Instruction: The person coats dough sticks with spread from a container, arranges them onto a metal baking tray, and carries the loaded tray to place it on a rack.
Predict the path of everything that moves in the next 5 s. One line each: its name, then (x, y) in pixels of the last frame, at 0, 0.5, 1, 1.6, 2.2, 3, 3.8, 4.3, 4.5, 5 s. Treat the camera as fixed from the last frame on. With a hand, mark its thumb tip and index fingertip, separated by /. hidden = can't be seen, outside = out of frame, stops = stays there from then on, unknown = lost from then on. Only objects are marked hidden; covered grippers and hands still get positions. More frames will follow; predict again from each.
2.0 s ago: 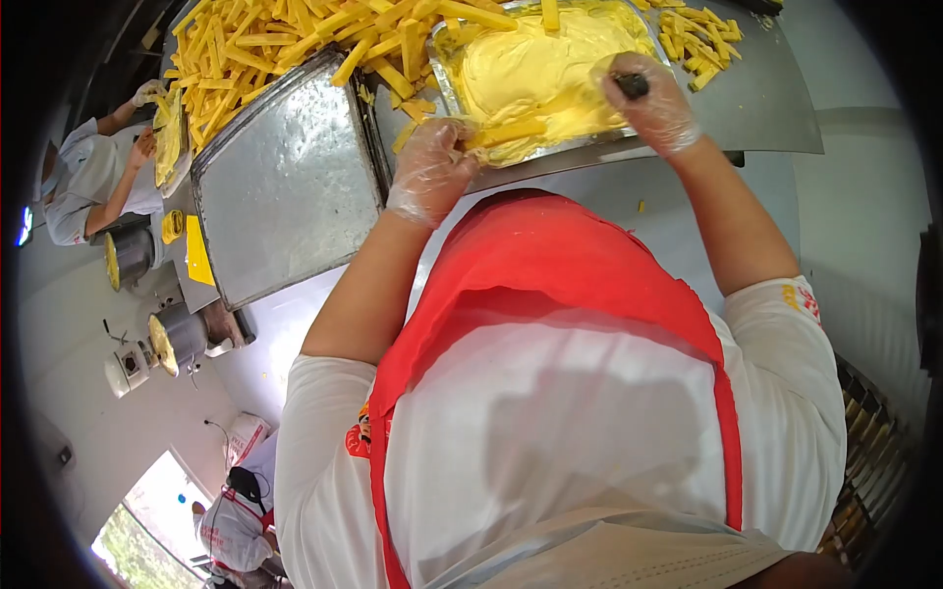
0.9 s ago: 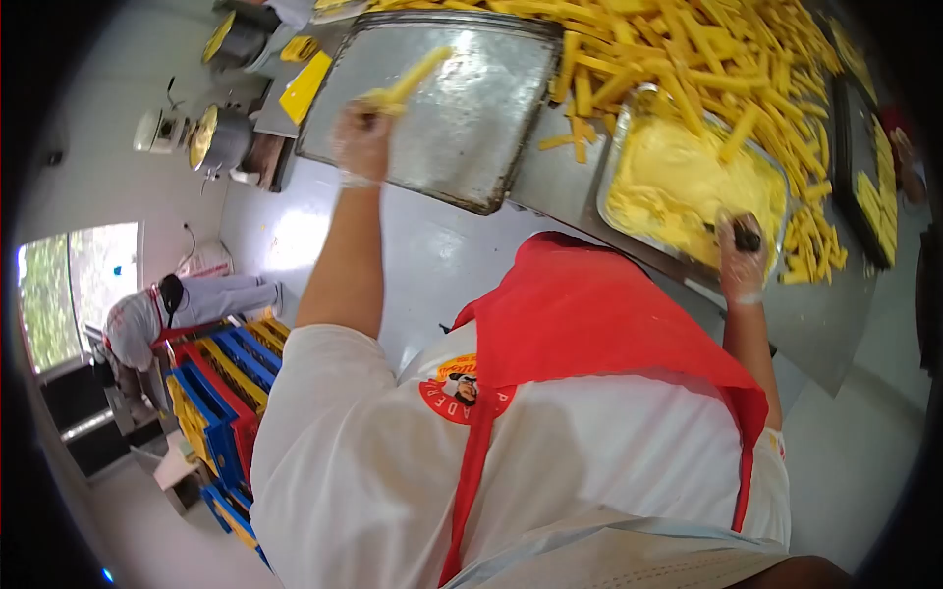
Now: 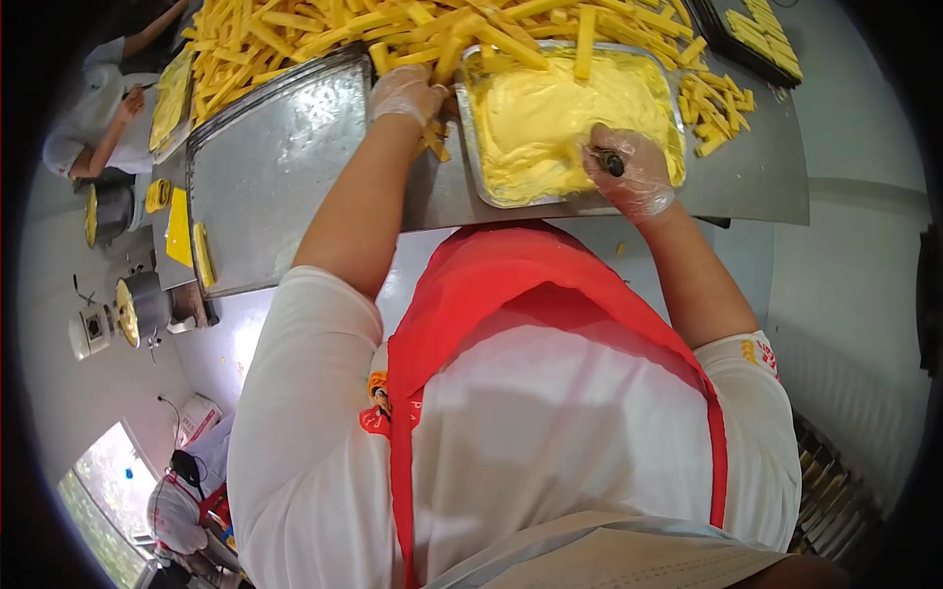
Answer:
black-handled spreading knife: (606, 161) (618, 165) (640, 140) (623, 156) (616, 151) (560, 200) (626, 159) (630, 172) (618, 166) (564, 188)
yellow dough stick: (448, 59) (509, 169) (536, 169) (513, 174) (207, 251) stops
yellow dough stick: hidden hidden hidden hidden hidden (341, 37) (545, 178) (406, 162) (214, 239) (216, 250)
left hand: (438, 89)/(422, 75) (489, 184)/(487, 161) (510, 196)/(513, 181) (479, 197)/(464, 187) (205, 282)/(200, 283) (317, 56)/(303, 51) (519, 202)/(521, 189) (381, 210)/(364, 202) (226, 268)/(219, 272) (275, 134)/(258, 115)
right hand: (578, 157)/(591, 155) (602, 155)/(609, 152) (603, 143)/(613, 152) (595, 152)/(607, 159) (584, 143)/(598, 148) (555, 178)/(560, 178) (601, 157)/(607, 159) (601, 162)/(617, 168) (587, 158)/(607, 165) (540, 174)/(549, 174)

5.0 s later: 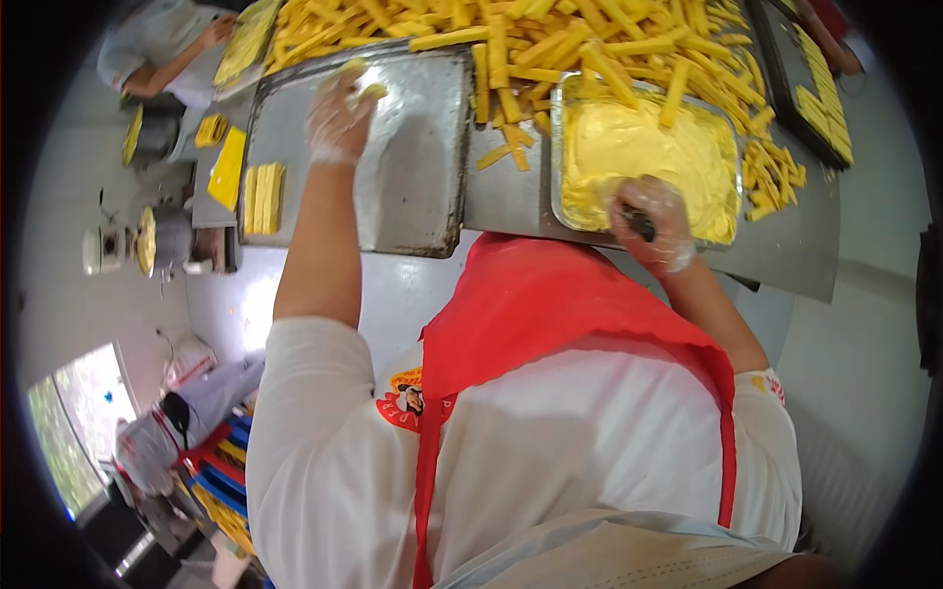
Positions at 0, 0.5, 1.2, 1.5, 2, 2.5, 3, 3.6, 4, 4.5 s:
black-handled spreading knife: (637, 221) (648, 229) (697, 223) (697, 240) (689, 213) (645, 220) (690, 203) (693, 213) (698, 202) (699, 213)
yellow dough stick: hidden (439, 21) (614, 208) (610, 203) (299, 168) (286, 195) stops
yellow dough stick: hidden hidden hidden hidden hidden hidden hidden (601, 189) (623, 195) (513, 161)
left hand: (368, 98)/(354, 76) (412, 28)/(413, 17) (586, 217)/(598, 209) (591, 211)/(594, 198) (307, 209)/(293, 208) (429, 101)/(414, 84) (500, 17)/outside (589, 194)/(590, 175) (590, 216)/(596, 204) (474, 208)/(462, 197)
right hand: (617, 202)/(627, 204) (646, 211)/(653, 210) (678, 199)/(685, 207) (675, 215)/(683, 223) (663, 197)/(676, 208) (628, 204)/(641, 210) (667, 197)/(673, 195) (668, 192)/(678, 203) (674, 192)/(679, 196) (674, 197)/(687, 209)

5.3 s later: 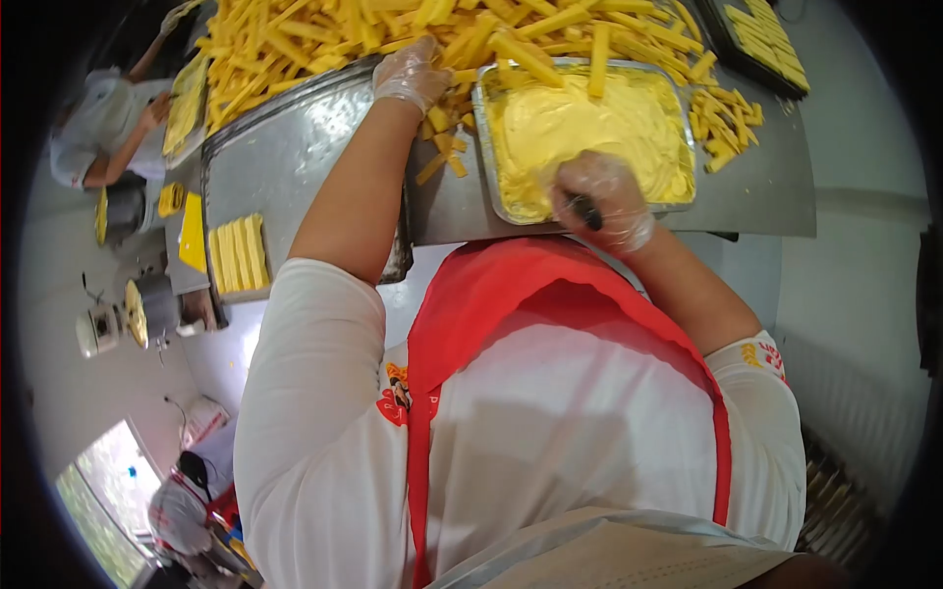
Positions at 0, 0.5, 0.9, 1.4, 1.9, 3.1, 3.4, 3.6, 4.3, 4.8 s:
black-handled spreading knife: (582, 209) (611, 187) (637, 177) (630, 212) (632, 170) (625, 201) (593, 219) (646, 169) (646, 165) (625, 180)
yellow dough stick: (454, 50) (541, 162) (555, 179) (550, 193) (262, 246) (272, 238) stops
yellow dough stick: hidden hidden hidden hidden hidden (470, 86) (493, 63) (566, 153) (583, 192) (543, 205)
left hand: (439, 67)/(429, 49) (488, 157)/(487, 140) (524, 200)/(526, 180) (529, 204)/(518, 191) (271, 274)/(259, 274) (435, 93)/(434, 87) (450, 84)/(454, 70) (513, 159)/(518, 129) (530, 214)/(534, 202) (500, 219)/(489, 207)
right hand: (565, 186)/(572, 189) (598, 177)/(604, 175) (609, 169)/(623, 176) (603, 190)/(613, 195) (605, 169)/(618, 170) (599, 187)/(613, 188) (588, 200)/(596, 200) (624, 166)/(633, 166) (622, 159)/(628, 164) (597, 176)/(612, 178)

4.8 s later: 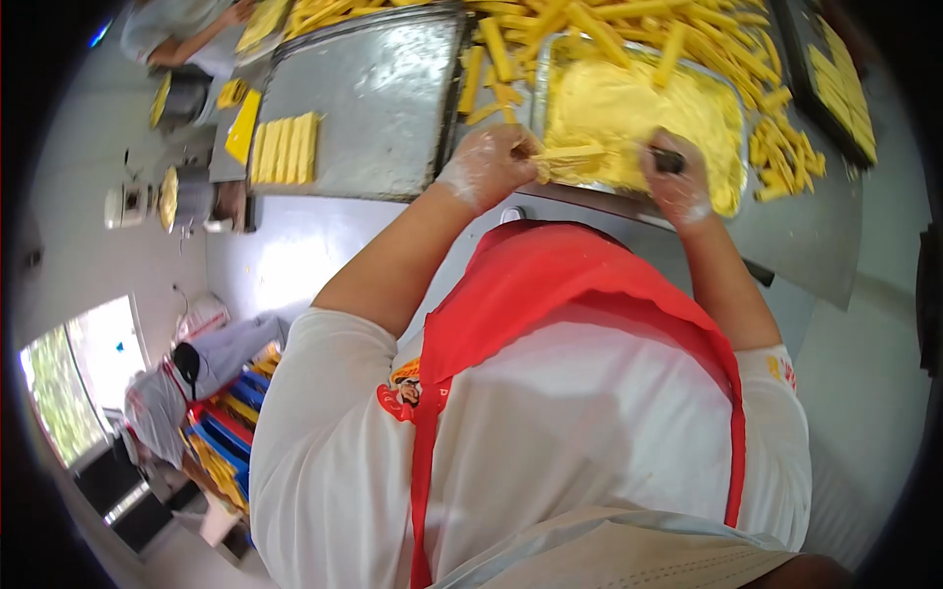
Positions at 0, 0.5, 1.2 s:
black-handled spreading knife: (663, 161) (647, 166) (691, 153)
yellow dough stick: (569, 153) (318, 130) (346, 106)
left hand: (528, 164)/(521, 151) (318, 146)/(307, 137) (559, 17)/(569, 4)
right hand: (635, 149)/(651, 155) (622, 148)/(634, 149) (666, 133)/(678, 138)

